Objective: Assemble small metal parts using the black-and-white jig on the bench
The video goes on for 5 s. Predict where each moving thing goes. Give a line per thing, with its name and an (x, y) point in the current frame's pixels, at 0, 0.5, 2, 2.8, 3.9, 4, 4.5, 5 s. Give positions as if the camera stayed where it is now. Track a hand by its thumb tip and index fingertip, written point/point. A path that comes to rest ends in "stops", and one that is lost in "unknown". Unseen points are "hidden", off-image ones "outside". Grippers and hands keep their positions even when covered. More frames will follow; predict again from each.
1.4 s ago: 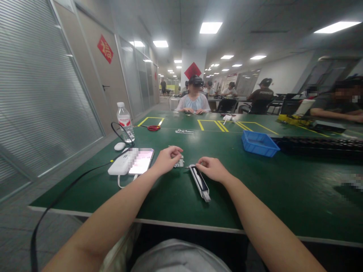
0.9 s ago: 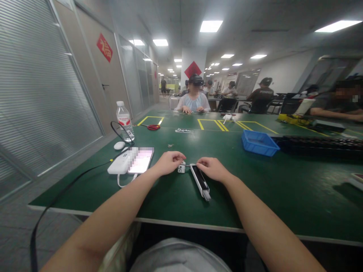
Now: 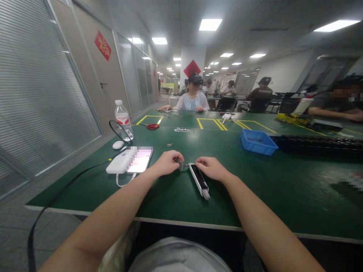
small metal bracket plate: (181, 166) (180, 165) (179, 166) (170, 163) hidden hidden hidden hidden
left hand: (176, 165)/(183, 163) (180, 169)/(186, 163) (185, 175)/(187, 160) (166, 161)/(174, 153) (181, 164)/(182, 163) (181, 164)/(182, 164) (175, 157)/(175, 158) (172, 156)/(175, 156)

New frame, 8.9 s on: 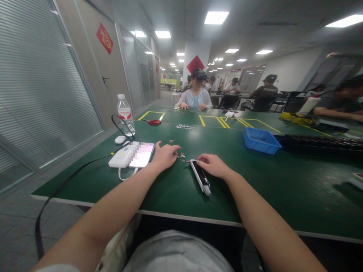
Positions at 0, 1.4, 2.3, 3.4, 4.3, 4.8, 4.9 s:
left hand: (176, 155)/(181, 149) (182, 160)/(184, 158) (180, 159)/(184, 159) (185, 161)/(186, 161) (186, 163)/(186, 162) (187, 163)/(190, 158) (186, 163)/(190, 158)

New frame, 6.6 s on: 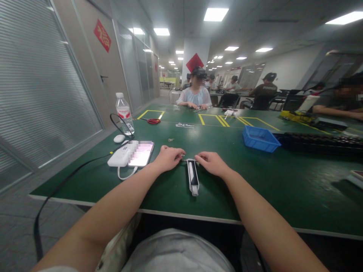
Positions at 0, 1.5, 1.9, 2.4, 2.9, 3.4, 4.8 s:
left hand: (180, 158)/(184, 155) (190, 161)/(193, 159) (185, 162)/(189, 160) stops
right hand: (195, 157)/(197, 163) (198, 158)/(199, 159) (202, 159)/(202, 160) (200, 161)/(200, 162) stops

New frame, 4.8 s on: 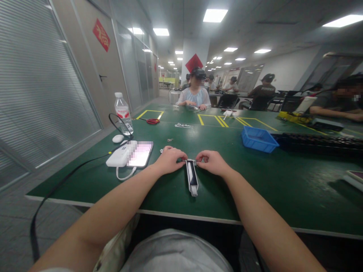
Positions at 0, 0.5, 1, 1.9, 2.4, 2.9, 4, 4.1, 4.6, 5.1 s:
left hand: (184, 162)/(186, 161) (184, 163)/(186, 161) (184, 162)/(186, 161) (185, 163)/(187, 160) (181, 163)/(188, 155) (170, 156)/(179, 145) (177, 158)/(183, 152) (178, 159)/(183, 152) stops
right hand: (198, 164)/(197, 161) (199, 164)/(196, 162) (197, 163)/(194, 160) (196, 163)/(191, 155) (197, 164)/(192, 157) (197, 165)/(192, 158) (197, 164)/(192, 159) (197, 164)/(192, 159) (197, 163)/(193, 161) (197, 163)/(195, 163)

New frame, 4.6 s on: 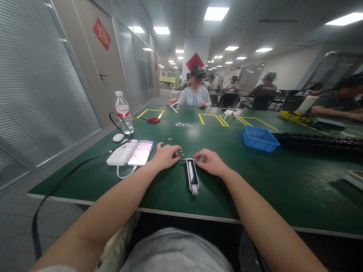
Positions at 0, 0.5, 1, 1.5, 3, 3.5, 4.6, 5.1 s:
left hand: (178, 158)/(182, 152) (181, 157)/(184, 151) (181, 158)/(184, 154) (182, 161)/(184, 155) (184, 161)/(188, 156) (177, 161)/(186, 149) (184, 154)/(184, 151) (189, 157)/(188, 153)
right hand: (197, 163)/(194, 160) (197, 162)/(195, 162) (197, 162)/(196, 162) (197, 162)/(196, 162) (196, 162)/(195, 162) (197, 164)/(194, 162) (195, 157)/(195, 152) (189, 160)/(189, 157)

